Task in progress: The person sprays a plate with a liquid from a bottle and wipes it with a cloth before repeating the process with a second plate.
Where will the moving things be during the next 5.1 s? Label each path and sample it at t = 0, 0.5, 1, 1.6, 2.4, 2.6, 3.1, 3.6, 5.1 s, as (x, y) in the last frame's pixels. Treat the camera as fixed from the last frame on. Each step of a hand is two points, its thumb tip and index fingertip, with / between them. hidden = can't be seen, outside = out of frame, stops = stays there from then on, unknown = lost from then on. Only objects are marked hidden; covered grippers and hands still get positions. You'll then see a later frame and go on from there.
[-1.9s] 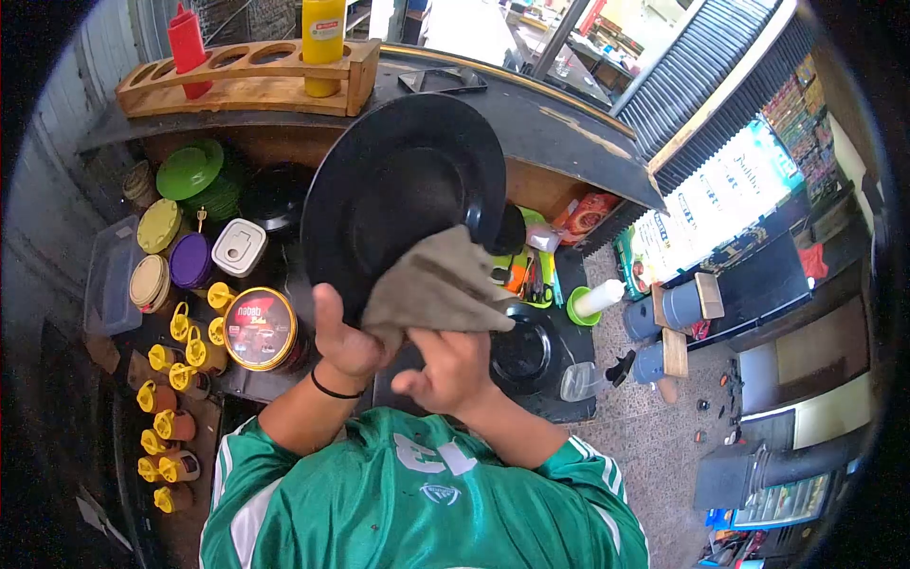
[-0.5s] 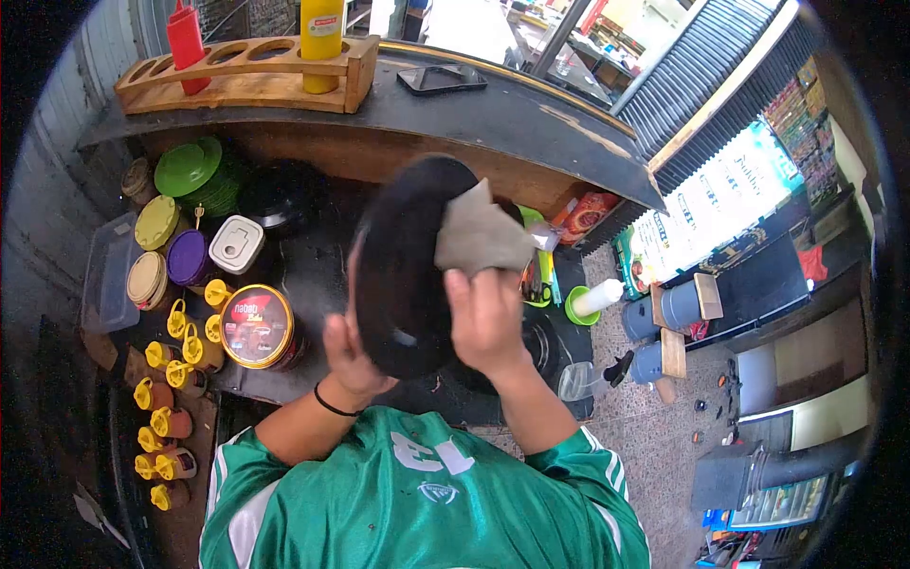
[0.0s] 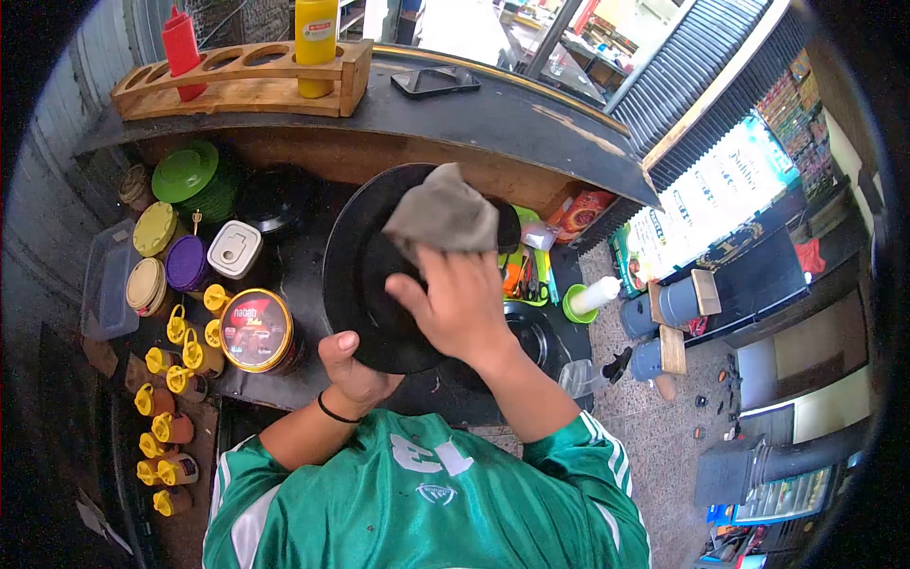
round black plate: (405, 270) (354, 232) (357, 239) (372, 256) (374, 262) (380, 261) (442, 261) (440, 270) (484, 212)
grey-brown cloth: (444, 216) (430, 260) (487, 265) (494, 326) (498, 340) (505, 316) (445, 381) (513, 315) (438, 257)
left hand: (344, 334)/(379, 257) (282, 313)/(329, 239) (282, 283)/(336, 235) (304, 283)/(352, 247) (308, 282)/(348, 249) (314, 282)/(356, 250) (426, 334)/(443, 282) (352, 257)/(386, 247) (388, 270)/(417, 276)
right hand: (392, 289)/(420, 241) (409, 318)/(408, 304) (525, 292)/(525, 244) (477, 302)/(466, 295) (518, 322)/(497, 310) (504, 322)/(501, 297) (417, 383)/(417, 337) (492, 300)/(489, 300) (419, 274)/(423, 237)

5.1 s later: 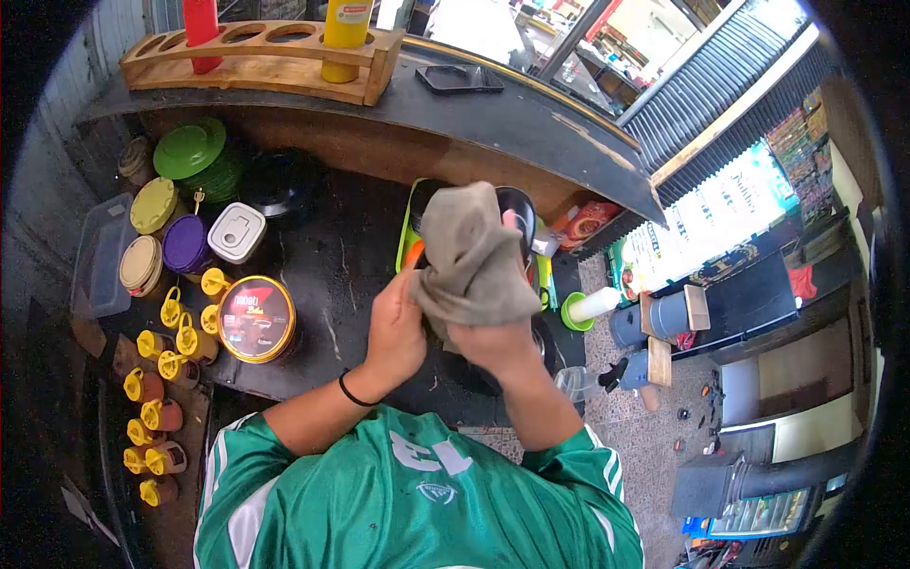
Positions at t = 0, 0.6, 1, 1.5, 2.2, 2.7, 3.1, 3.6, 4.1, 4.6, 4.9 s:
round black plate: (515, 220) (444, 267) (438, 259) (468, 241) (469, 232) (431, 206) (460, 251) (447, 241) (491, 338) (539, 353) (524, 351)
grey-brown cloth: (471, 263) (541, 284) (531, 285) (449, 302) (574, 256) (448, 328) (560, 245) (492, 319) (584, 387) (595, 431) (594, 423)
left hand: (415, 271)/(439, 278) (388, 269)/(411, 272) (382, 265)/(410, 265) (390, 255)/(421, 270) (370, 272)/(404, 255) (354, 267)/(387, 256) (392, 282)/(416, 269) (383, 252)/(422, 239) (472, 313)/(482, 308) (529, 385)/(554, 380) (517, 392)/(539, 385)
right hand: (448, 278)/(458, 241) (557, 282)/(564, 258) (608, 316)/(570, 255) (413, 353)/(418, 301) (485, 302)/(519, 231) (390, 397)/(394, 300) (494, 292)/(520, 229) (425, 392)/(438, 326) (590, 397)/(569, 385) (601, 440)/(584, 425) (601, 433)/(583, 419)

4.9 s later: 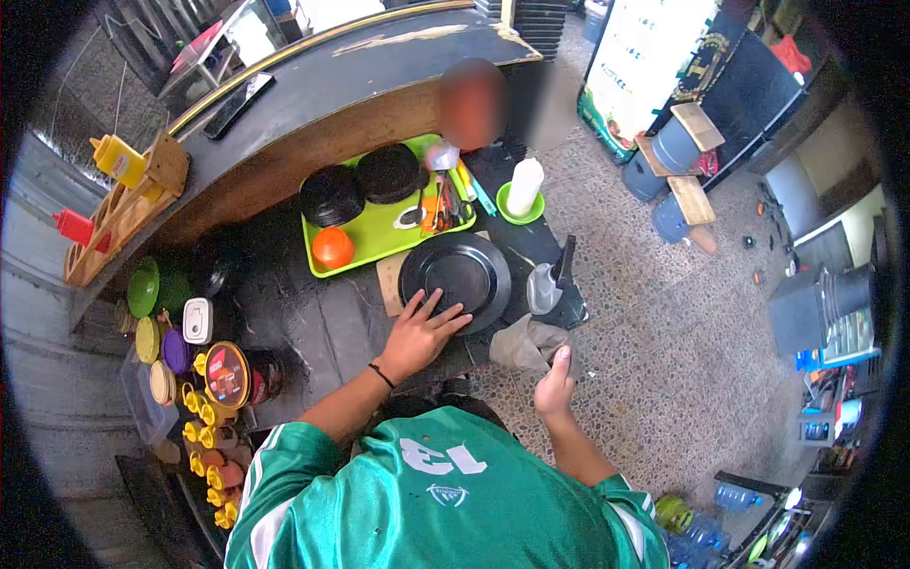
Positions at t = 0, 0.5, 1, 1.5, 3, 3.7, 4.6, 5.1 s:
round black plate: (213, 263) (213, 263) (213, 263) (217, 254) (275, 301) (337, 315) (301, 296) (257, 303)
grey-brown cloth: (528, 346) (488, 357) (339, 357) (357, 360) stops
clear spray bottle with black trigger: (547, 280) (547, 280) (547, 280) (547, 280) (525, 289) (356, 370) (278, 376) (461, 294)
left hand: (447, 334)/(468, 317) (317, 283)/(319, 274) (232, 270)/(218, 247) (226, 277)/(218, 243) (226, 331)/(231, 318) (280, 334)/(298, 321) (242, 327)/(260, 306) (207, 340)/(228, 306)
right hand: (564, 347)/(542, 335) (523, 341)/(500, 341) (324, 368)/(336, 366) (365, 367)/(394, 362) (546, 247)/(575, 229) (355, 340)/(347, 328) (346, 345)/(338, 336) (525, 243)/(530, 229)

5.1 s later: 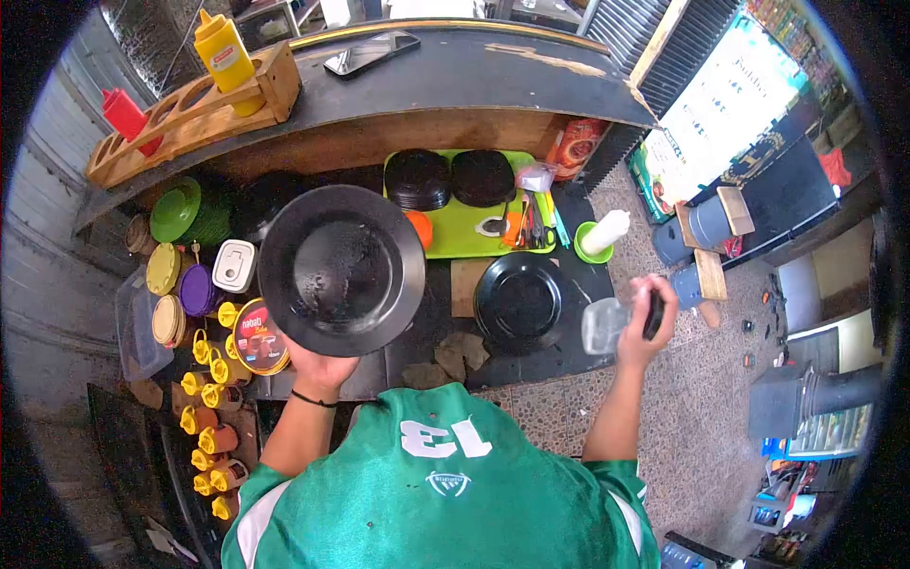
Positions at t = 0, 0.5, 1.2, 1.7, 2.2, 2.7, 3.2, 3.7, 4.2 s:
round black plate: (341, 270) (368, 282) (347, 314) (343, 326) (343, 310) (358, 303) (374, 295) (400, 270) (384, 248)
grey-brown cloth: (448, 360) (448, 360) (439, 355) (417, 354) (595, 193) (493, 327) (495, 293) (393, 265) (393, 263)
left hand: (284, 298)/(324, 267) (319, 290)/(356, 268) (299, 329)/(330, 308) (298, 340)/(325, 315) (296, 324)/(324, 299) (291, 307)/(340, 279) (309, 308)/(353, 283) (347, 292)/(398, 275) (330, 292)/(367, 261)
right hand: (641, 291)/(649, 280) (620, 298)/(662, 285) (451, 352)/(452, 343) (422, 318)/(424, 308) (636, 231)/(595, 190) (531, 252)/(538, 278) (576, 276)/(538, 238) (377, 341)/(387, 279) (381, 339)/(398, 267)

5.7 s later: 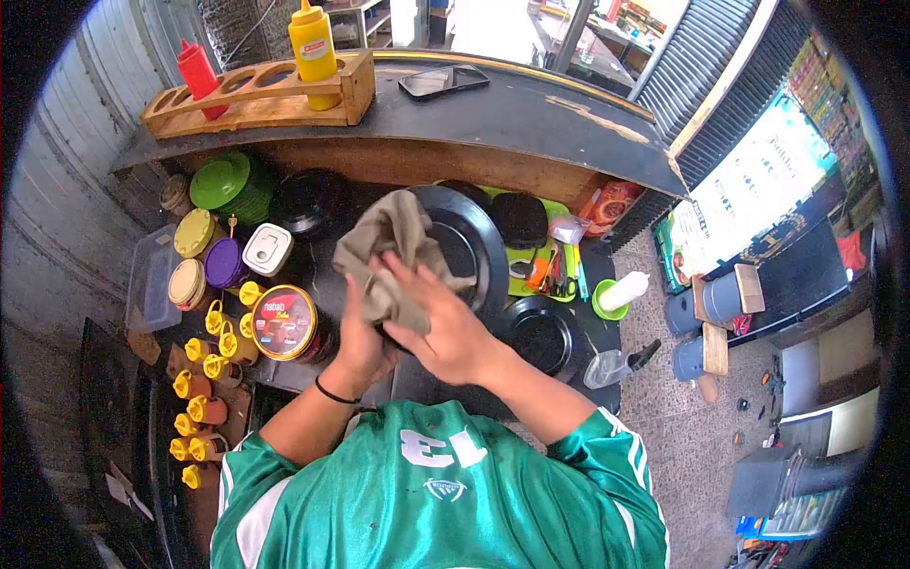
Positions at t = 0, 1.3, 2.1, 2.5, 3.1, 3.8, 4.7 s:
round black plate: (441, 259) (434, 237) (437, 236) (426, 249) (416, 238) (419, 250) (525, 237)
grey-brown cloth: (391, 256) (442, 294) (545, 230) (492, 283) (435, 277) (426, 309) (457, 253)
left hand: (354, 269)/(383, 240) (388, 283)/(403, 261) (345, 249)/(359, 228) (404, 242)/(429, 227) (375, 284)/(419, 282) (337, 244)/(399, 233) (394, 279)/(418, 267)
right hand: (390, 333)/(379, 276) (413, 352)/(400, 291) (543, 228)/(521, 200) (424, 332)/(442, 266) (401, 326)/(409, 244) (416, 379)/(394, 361) (416, 337)/(416, 283)

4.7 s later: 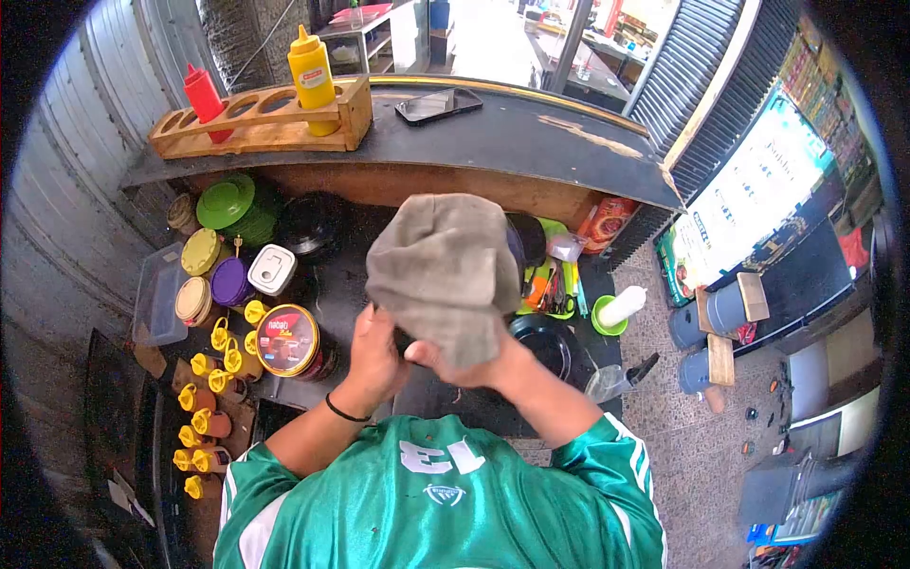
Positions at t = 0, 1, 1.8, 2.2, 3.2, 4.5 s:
round black plate: (513, 256) (405, 278) (418, 281) (374, 263) (414, 260) (459, 318)
grey-brown cloth: (445, 273) (506, 307) (428, 264) (493, 249) hidden (576, 318)
left hand: (388, 298)/(412, 287) (338, 262)/(356, 257) (394, 342)/(386, 290) (349, 338)/(339, 295) (348, 291)/(390, 271) (403, 299)/(413, 302)
right hand: (407, 352)/(408, 302) (449, 320)/(449, 290) (382, 293)/(392, 248) (460, 224)/(453, 219) (543, 274)/(478, 231) (616, 313)/(599, 303)

